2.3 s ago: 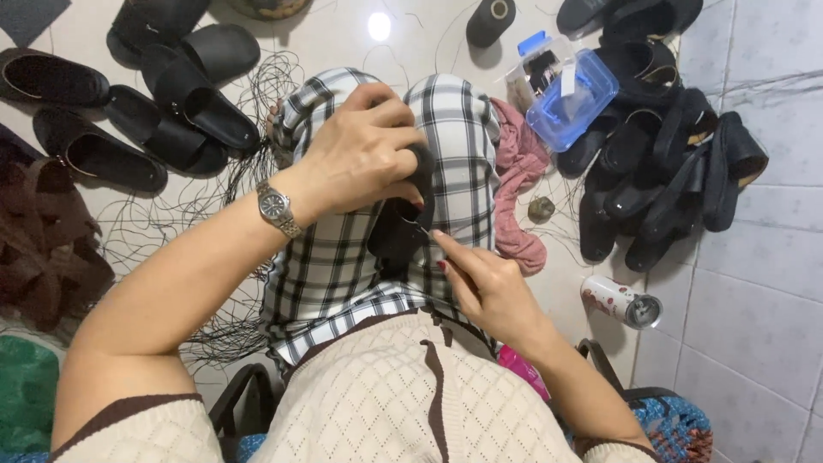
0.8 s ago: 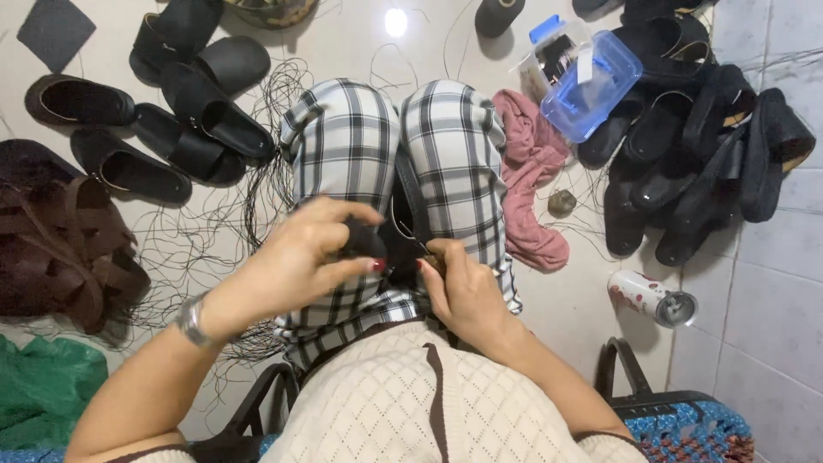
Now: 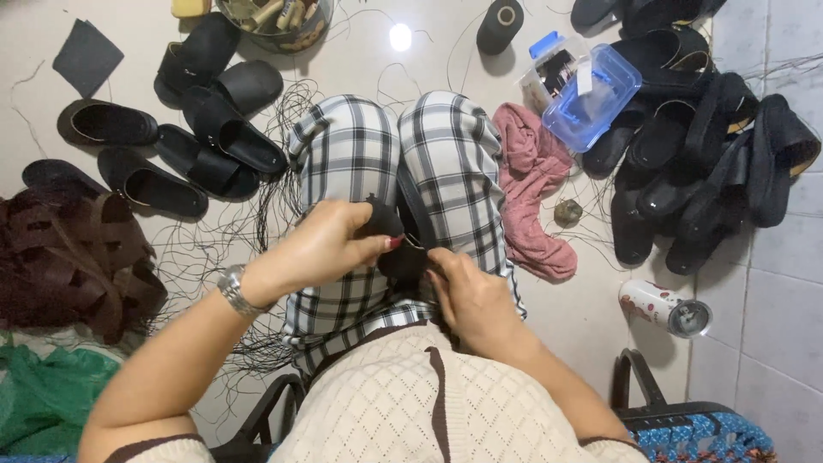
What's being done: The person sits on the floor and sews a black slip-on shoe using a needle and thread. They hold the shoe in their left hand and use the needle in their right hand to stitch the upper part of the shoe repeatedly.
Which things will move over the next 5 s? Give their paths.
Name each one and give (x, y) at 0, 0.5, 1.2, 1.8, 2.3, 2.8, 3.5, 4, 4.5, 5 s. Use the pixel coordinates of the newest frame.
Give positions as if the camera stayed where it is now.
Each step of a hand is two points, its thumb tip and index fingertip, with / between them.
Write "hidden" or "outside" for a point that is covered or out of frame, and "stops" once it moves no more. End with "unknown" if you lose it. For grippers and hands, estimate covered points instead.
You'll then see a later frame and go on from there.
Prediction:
black slip-on shoe: (408, 233) (408, 233) (407, 216) (397, 227) (397, 227) (397, 227) (400, 227) (401, 231) (394, 219) (407, 225)
stitching awl (hook needle with handle): (436, 261) (454, 275) (497, 316) (443, 261) (467, 258) (442, 262) (458, 266) (447, 259) (426, 247) (434, 260)
left hand: (385, 244)/(385, 241) (397, 272)/(392, 262) (422, 256)/(396, 246) (237, 191)/(240, 196) (380, 267)/(362, 280) (332, 219)/(340, 231) (404, 210)/(385, 189) (409, 209)/(390, 185) (403, 195)/(390, 178) (373, 247)/(351, 248)
right hand: (437, 276)/(434, 251) (464, 296)/(450, 264) (506, 339)/(477, 295) (459, 281)/(434, 250) (451, 271)/(443, 231) (453, 276)/(429, 248) (463, 286)/(433, 239) (465, 290)/(439, 244) (425, 258)/(426, 234) (422, 266)/(429, 250)

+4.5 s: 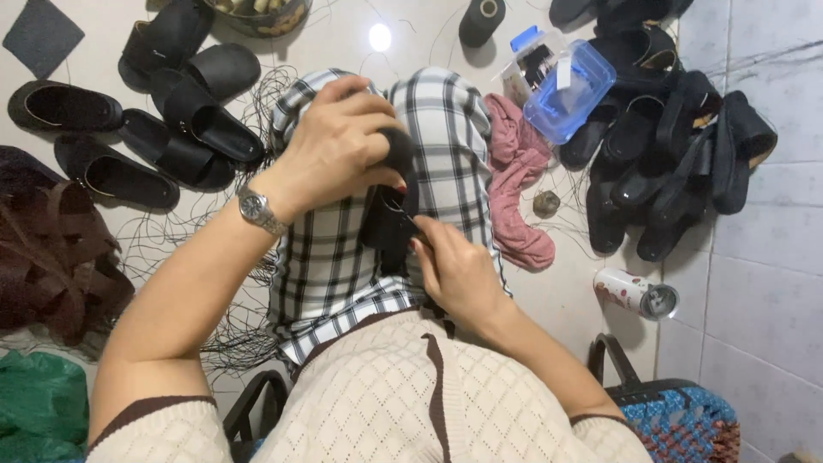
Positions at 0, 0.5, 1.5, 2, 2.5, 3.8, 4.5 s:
stitching awl (hook needle with handle): (422, 231) (430, 246) (428, 243) (426, 245) (477, 282) (448, 235) (466, 230)
left hand: (399, 178)/(386, 161) (369, 233)/(346, 234) (378, 214)/(377, 212) (380, 215)/(372, 220) (363, 216)/(368, 219) (366, 230)/(364, 229) (385, 183)/(405, 195)
right hand: (421, 243)/(422, 218) (418, 252)/(425, 235) (420, 251)/(423, 235) (420, 250)/(421, 233) (465, 283)/(456, 266) (451, 245)/(444, 212) (435, 220)/(439, 231)

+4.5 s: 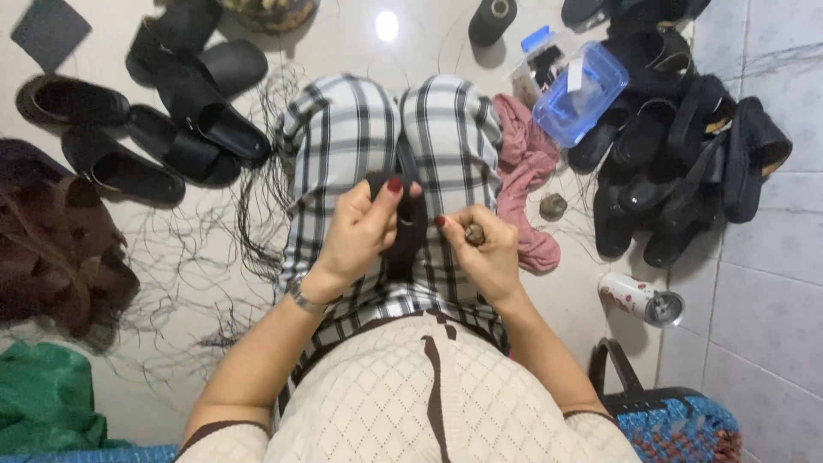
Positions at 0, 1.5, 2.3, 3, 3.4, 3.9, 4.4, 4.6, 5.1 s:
black slip-on shoe: (409, 212) (409, 212) (422, 197) (421, 202) (422, 195) stops
stitching awl (hook needle with handle): (472, 233) (470, 247) (461, 238) (451, 241) (440, 244) (434, 245) (454, 251) (458, 252) (472, 254)
left hand: (393, 184)/(412, 196) (186, 211)/(154, 223) (434, 184)/(411, 154) (428, 184)/(403, 156) (381, 244)/(367, 240) (389, 217)/(390, 203) (397, 221)/(403, 215) (403, 219)/(408, 217) (407, 230)/(409, 232)
right hand: (441, 222)/(444, 233) (482, 277)/(467, 227) (465, 259)/(444, 217) (436, 246)/(443, 213) (427, 248)/(437, 232) (422, 249)/(431, 235) (459, 270)/(451, 237) (463, 271)/(453, 241) (481, 280)/(467, 248)

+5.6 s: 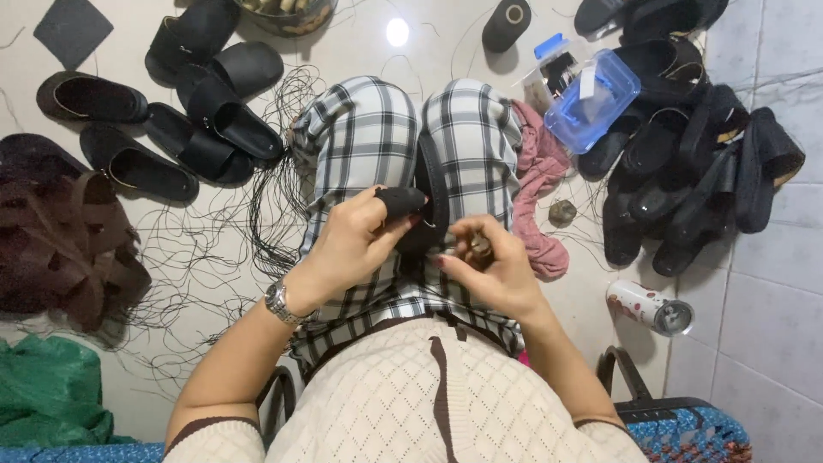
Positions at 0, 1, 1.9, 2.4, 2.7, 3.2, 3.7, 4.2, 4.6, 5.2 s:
stitching awl (hook needle with handle): (478, 247) (456, 252) (453, 245) (447, 248) (445, 246) (440, 246) (484, 262) (481, 261) (479, 232) (468, 262)
left hand: (412, 222)/(412, 220) (411, 221)/(415, 210) (367, 179)/(334, 197) (414, 175)/(405, 166) (398, 214)/(376, 214) (390, 229)/(399, 213) (409, 229)/(412, 221) (385, 220)/(396, 203) (393, 221)/(406, 206) (395, 221)/(410, 210)
right hand: (441, 264)/(448, 233) (430, 240)/(440, 238) (462, 268)/(450, 228) (445, 259)/(449, 225) (432, 253)/(440, 230) (430, 251)/(437, 231) (482, 278)/(476, 243) (439, 265)/(463, 229) (463, 214)/(460, 204) (473, 262)/(460, 253)

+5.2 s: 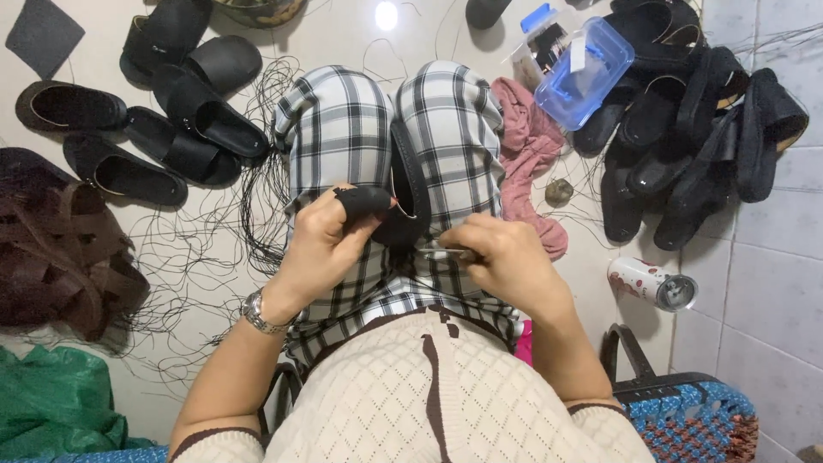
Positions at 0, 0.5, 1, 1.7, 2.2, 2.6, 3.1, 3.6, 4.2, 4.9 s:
black slip-on shoe: (405, 189) (405, 189) (405, 189) (405, 189) (405, 189) (405, 189) (405, 189) (405, 189) (405, 189) (403, 219)
stitching awl (hook needle with handle): (455, 253) (434, 253) (450, 248) (478, 256) (474, 256) (471, 257) (580, 187) (548, 196) (482, 240) (471, 249)
left hand: (376, 217)/(389, 204) (377, 216)/(388, 206) (376, 216)/(387, 207) (365, 222)/(372, 222) (352, 230)/(357, 239) (388, 199)/(409, 210) (336, 209)/(350, 211) (324, 193)/(334, 201) (246, 139)/(194, 104) (405, 208)/(393, 187)
right hand: (461, 253)/(446, 245) (421, 234)/(426, 242) (434, 233)/(436, 236) (493, 229)/(488, 226) (461, 252)/(460, 209) (446, 241)/(441, 246) (565, 196)/(571, 185) (552, 204)/(547, 194) (484, 254)/(451, 221) (485, 270)/(435, 226)

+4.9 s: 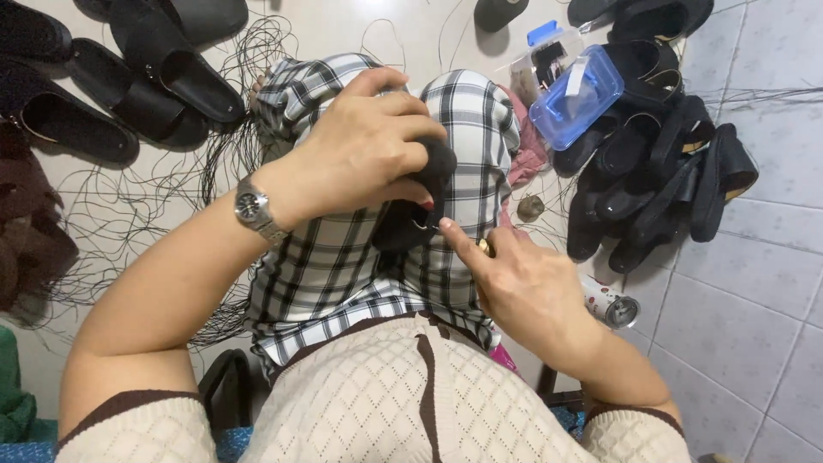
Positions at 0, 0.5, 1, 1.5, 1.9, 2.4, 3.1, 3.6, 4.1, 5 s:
stitching awl (hook needle with handle): (477, 243) (466, 243) (455, 237) (445, 242) (438, 249) (439, 250) (458, 257) (472, 251) (698, 254) (495, 224)
left hand: (421, 192)/(413, 168) (433, 192)/(421, 165) (433, 189)/(416, 163) (388, 229)/(358, 223) (391, 262)/(412, 256) (386, 239)/(387, 229) (378, 214)/(386, 205) (380, 225)/(378, 231) (224, 147)/(222, 154) (416, 155)/(440, 162)
right hand: (485, 266)/(446, 215) (470, 260)/(446, 222) (460, 257)/(444, 223) (441, 244)/(445, 236) (432, 253)/(441, 240) (431, 251)/(438, 238) (447, 258)/(444, 240) (486, 250)/(468, 245) (675, 209)/(676, 207) (460, 207)/(460, 209)

